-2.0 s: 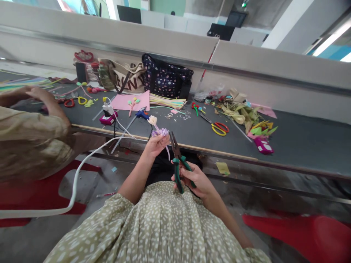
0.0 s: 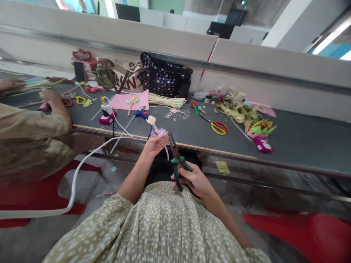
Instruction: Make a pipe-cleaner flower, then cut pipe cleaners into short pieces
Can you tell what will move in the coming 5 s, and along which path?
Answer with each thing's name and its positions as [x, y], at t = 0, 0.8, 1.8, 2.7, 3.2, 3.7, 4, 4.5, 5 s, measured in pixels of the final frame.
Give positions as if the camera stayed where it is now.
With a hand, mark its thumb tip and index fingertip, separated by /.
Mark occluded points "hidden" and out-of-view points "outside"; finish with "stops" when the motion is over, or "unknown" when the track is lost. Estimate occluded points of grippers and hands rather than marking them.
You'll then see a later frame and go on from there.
green-handled pliers: [177, 155] [177, 153] [177, 155] [182, 152] [184, 152] [186, 151] [187, 150] [184, 149] [181, 149]
purple and cream pipe-cleaner flower: [157, 131] [158, 130] [159, 132] [165, 130] [173, 130] [174, 129] [175, 129] [173, 123] [174, 124]
left hand: [165, 135]/[160, 139] [166, 134]/[160, 138] [166, 137]/[163, 139] [170, 134]/[168, 132] [173, 137]/[170, 125] [171, 132]/[172, 133] [173, 132]/[174, 133] [173, 125]/[170, 126] [174, 128]/[171, 128]
right hand: [179, 168]/[174, 164] [179, 168]/[174, 164] [178, 167]/[174, 163] [182, 165]/[178, 160] [185, 164]/[181, 159] [185, 163]/[183, 160] [186, 163]/[183, 158] [184, 162]/[181, 156] [182, 163]/[178, 158]

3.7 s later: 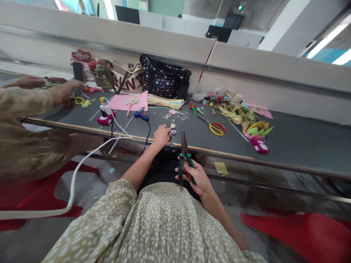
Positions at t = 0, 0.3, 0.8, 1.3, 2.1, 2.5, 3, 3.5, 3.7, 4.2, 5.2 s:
left hand: [170, 133]/[171, 134] [171, 133]/[172, 134] [172, 125]/[169, 127] [173, 129]/[169, 128] [172, 132]/[169, 131] [171, 132]/[169, 131] [172, 133]/[169, 132] [171, 132]/[168, 132] [169, 131]/[167, 130] [168, 130]/[169, 131] [170, 133]/[169, 134]

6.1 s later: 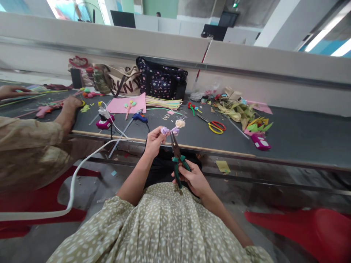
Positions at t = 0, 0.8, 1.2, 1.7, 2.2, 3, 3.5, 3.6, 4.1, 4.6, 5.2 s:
green-handled pliers: [177, 153] [177, 154] [177, 154] [177, 154] [178, 154] [179, 155] [185, 153] [182, 153] [178, 157] stops
purple and cream pipe-cleaner flower: [173, 129] [176, 132] [175, 132] [174, 131] [176, 132] [169, 130] [165, 135] [168, 137] [167, 140] stops
right hand: [178, 167]/[173, 162] [178, 166]/[175, 163] [178, 166]/[176, 164] [178, 167]/[174, 162] [179, 167]/[175, 162] [181, 168]/[176, 164] [185, 166]/[182, 162] [183, 167]/[179, 163] [179, 170]/[174, 166] stops

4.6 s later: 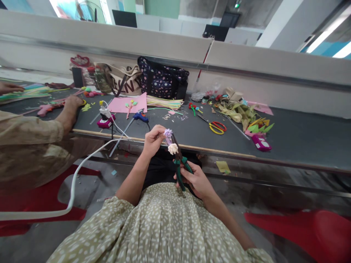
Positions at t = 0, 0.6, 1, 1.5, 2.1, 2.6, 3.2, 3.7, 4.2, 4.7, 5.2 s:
purple and cream pipe-cleaner flower: [170, 140] [170, 140] [169, 140] [169, 140] [164, 127] [166, 129] [161, 128] [159, 131] [161, 136] stops
left hand: [166, 135]/[167, 135] [166, 134]/[167, 135] [167, 133]/[167, 135] [167, 133]/[167, 135] [162, 126]/[160, 129] [170, 131]/[165, 127] [170, 133]/[166, 131] [170, 132]/[165, 131] [170, 133]/[167, 137] stops
right hand: [180, 168]/[178, 168] [180, 168]/[176, 166] [181, 169]/[175, 163] [182, 169]/[175, 164] [181, 169]/[177, 164] [182, 167]/[178, 161] [182, 166]/[178, 160] [181, 167]/[177, 162] stops

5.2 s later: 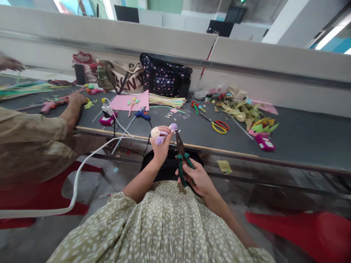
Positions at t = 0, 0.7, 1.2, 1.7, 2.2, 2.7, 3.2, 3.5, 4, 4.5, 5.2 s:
purple and cream pipe-cleaner flower: [163, 134] [160, 131] [159, 130] [161, 132] [161, 134] [161, 134] [158, 130] [158, 132] [159, 133] [164, 128] [169, 130]

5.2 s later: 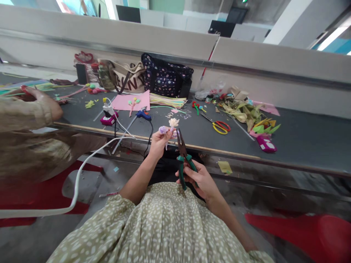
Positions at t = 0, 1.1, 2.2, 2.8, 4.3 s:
green-handled pliers: [183, 153] [184, 152] [178, 159] [178, 160] [181, 155]
purple and cream pipe-cleaner flower: [170, 130] [179, 140] [169, 136] [169, 136] [176, 137]
left hand: [172, 133]/[172, 131] [170, 130]/[179, 128] [170, 128]/[168, 126] [171, 130]/[170, 127] [172, 132]/[172, 129]
right hand: [184, 167]/[180, 161] [185, 165]/[182, 162] [182, 175]/[177, 170] [182, 175]/[177, 172] [183, 169]/[177, 164]

